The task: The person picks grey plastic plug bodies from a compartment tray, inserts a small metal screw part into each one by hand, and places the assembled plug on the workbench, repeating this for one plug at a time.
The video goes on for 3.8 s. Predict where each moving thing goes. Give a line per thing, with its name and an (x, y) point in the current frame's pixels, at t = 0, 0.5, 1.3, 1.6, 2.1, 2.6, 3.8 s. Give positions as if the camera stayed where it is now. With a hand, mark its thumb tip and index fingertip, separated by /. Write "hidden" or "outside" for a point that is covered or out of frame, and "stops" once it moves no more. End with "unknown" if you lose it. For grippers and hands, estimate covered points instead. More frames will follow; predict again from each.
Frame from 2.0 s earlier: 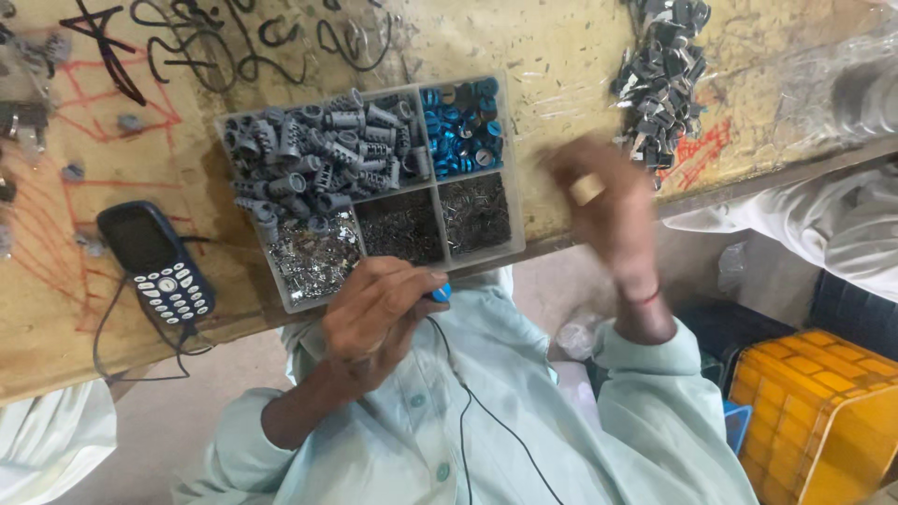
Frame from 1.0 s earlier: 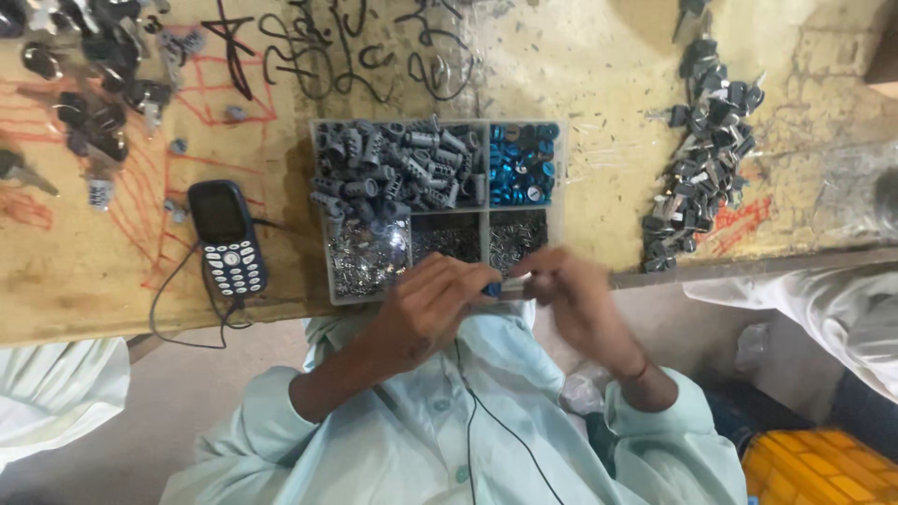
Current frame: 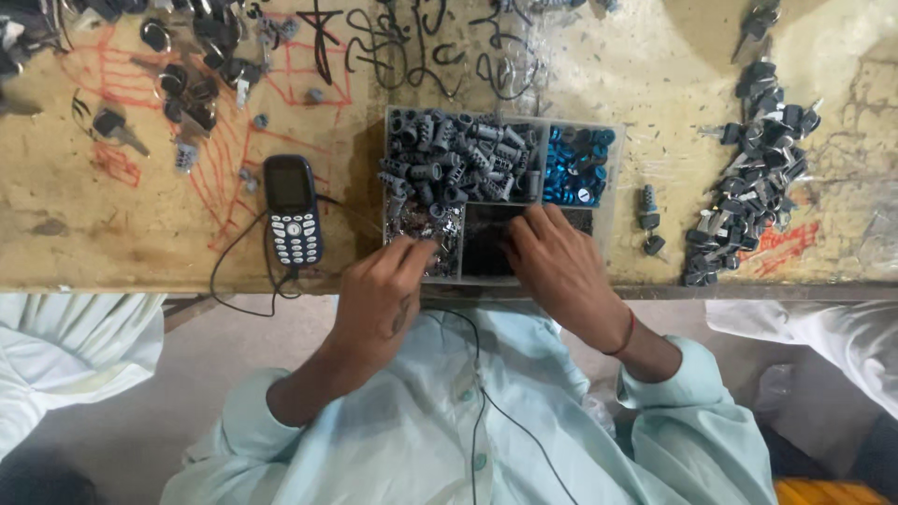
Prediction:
left hand: (420, 274)/(434, 251) (459, 263)/(461, 246) (481, 261)/(483, 241) (461, 255)/(464, 244) (494, 272)/(503, 251) (497, 281)/(507, 265) (489, 291)/(507, 273)
right hand: (504, 251)/(513, 238) (508, 250)/(510, 240) (510, 261)/(510, 250) (499, 259)/(500, 245) (524, 263)/(513, 267) (525, 272)/(520, 274) (516, 280)/(514, 277)

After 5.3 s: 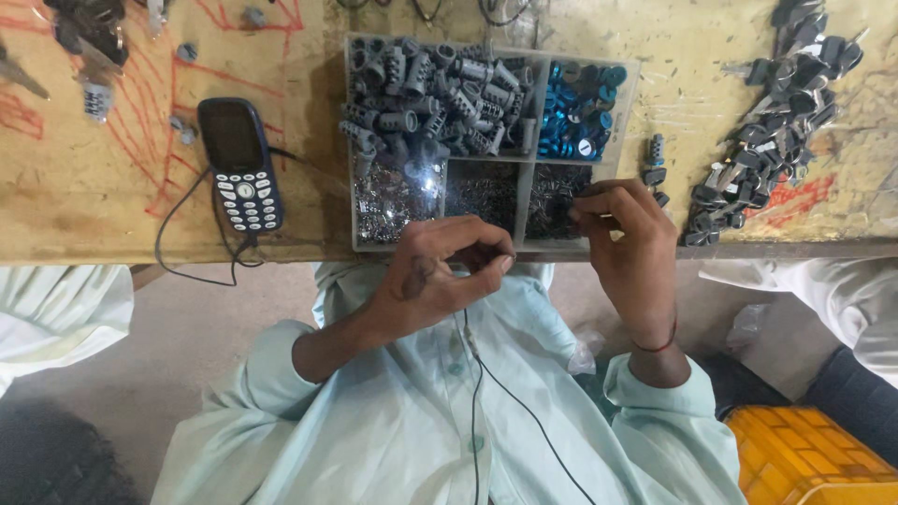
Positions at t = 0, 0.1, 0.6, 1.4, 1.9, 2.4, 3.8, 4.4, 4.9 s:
grey plastic plug body: hidden hidden hidden hidden hidden hidden (536, 90) (542, 208) (537, 239)
left hand: (505, 264)/(507, 252) (507, 264)/(507, 253) (512, 259)/(522, 247) (547, 254)/(552, 243) (561, 260)/(565, 248) (560, 265)/(562, 255) (524, 257)/(534, 250) (515, 234)/(521, 231) (521, 262)/(518, 255)
right hand: (584, 213)/(582, 204) (583, 212)/(584, 203) (537, 264)/(542, 253) (572, 259)/(566, 256) (580, 263)/(578, 259) (575, 267)/(598, 250) (535, 91)/(531, 71) (546, 210)/(546, 161) (553, 232)/(537, 214)

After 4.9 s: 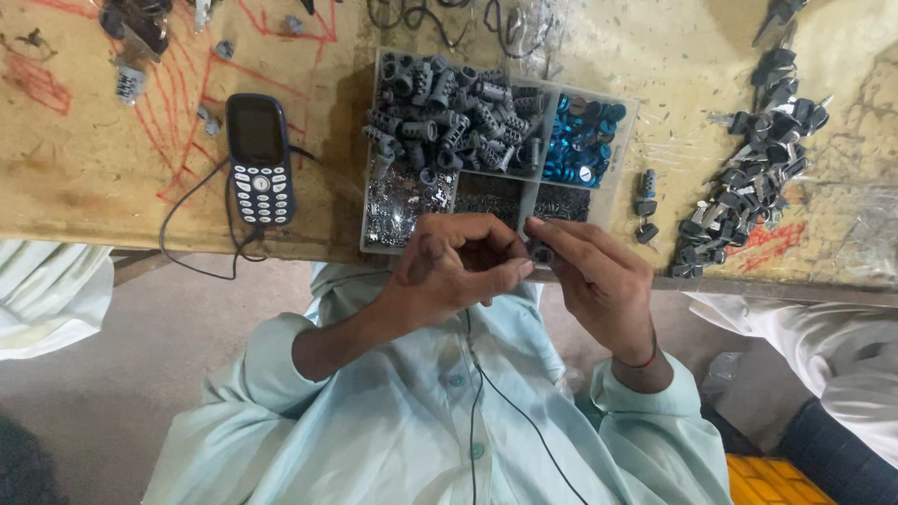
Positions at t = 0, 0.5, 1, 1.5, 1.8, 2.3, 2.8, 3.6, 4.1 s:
grey lock plug with blue cap: (647, 185) (647, 185) (647, 185) (647, 185) (647, 185) (647, 185) (653, 221) (531, 231) (510, 207)
pair of black-headed keys on a ring: (645, 219) (645, 219) (645, 219) (645, 219) (645, 219) (645, 219) (680, 237) (551, 255) (531, 240)
grey plastic plug body: (539, 252) (542, 261) (535, 251) (532, 243) (535, 256) (535, 257) (534, 258) (519, 270) (516, 263)
left hand: (524, 270)/(521, 265) (530, 264)/(524, 267) (522, 265)/(524, 246) (499, 270)/(523, 253) (511, 286)/(520, 270) (519, 296)/(544, 269) (530, 268)/(547, 240) (514, 287)/(521, 259) (517, 283)/(519, 254)
right hand: (554, 247)/(541, 227) (566, 259)/(551, 248) (539, 246)/(546, 217) (580, 233)/(569, 221) (557, 263)/(546, 253) (524, 289)/(536, 247) (668, 232)/(670, 222) (565, 282)/(574, 257) (495, 300)/(536, 231)

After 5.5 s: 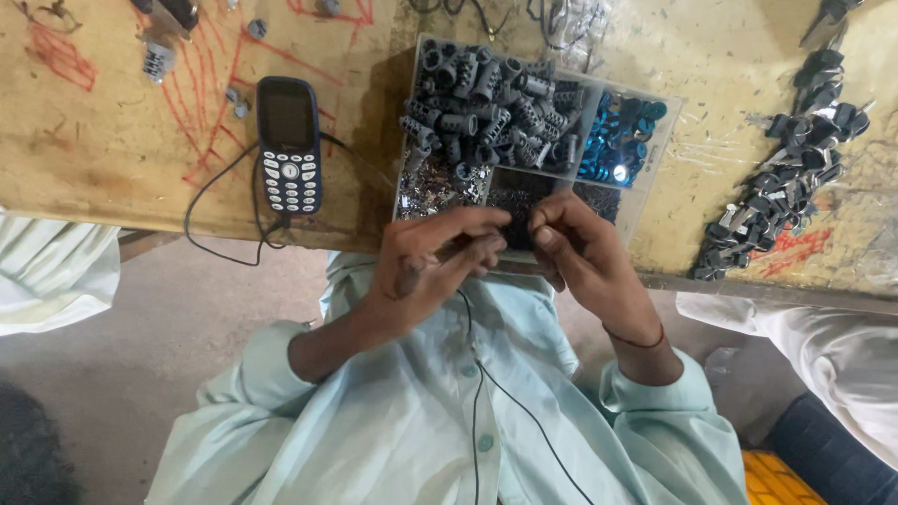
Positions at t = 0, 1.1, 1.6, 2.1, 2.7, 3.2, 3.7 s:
grey plastic plug body: hidden hidden hidden hidden hidden (572, 158) (570, 260)
left hand: (490, 248)/(496, 225) (522, 256)/(525, 240) (529, 260)/(530, 251) (556, 278)/(562, 265) (597, 269)/(599, 258) (553, 264)/(556, 262) (557, 266)/(545, 262)
right hand: (540, 231)/(538, 233) (557, 239)/(570, 218) (587, 244)/(593, 239) (567, 288)/(576, 277) (603, 277)/(616, 268) (573, 175)/(584, 152) (571, 262)/(575, 240)

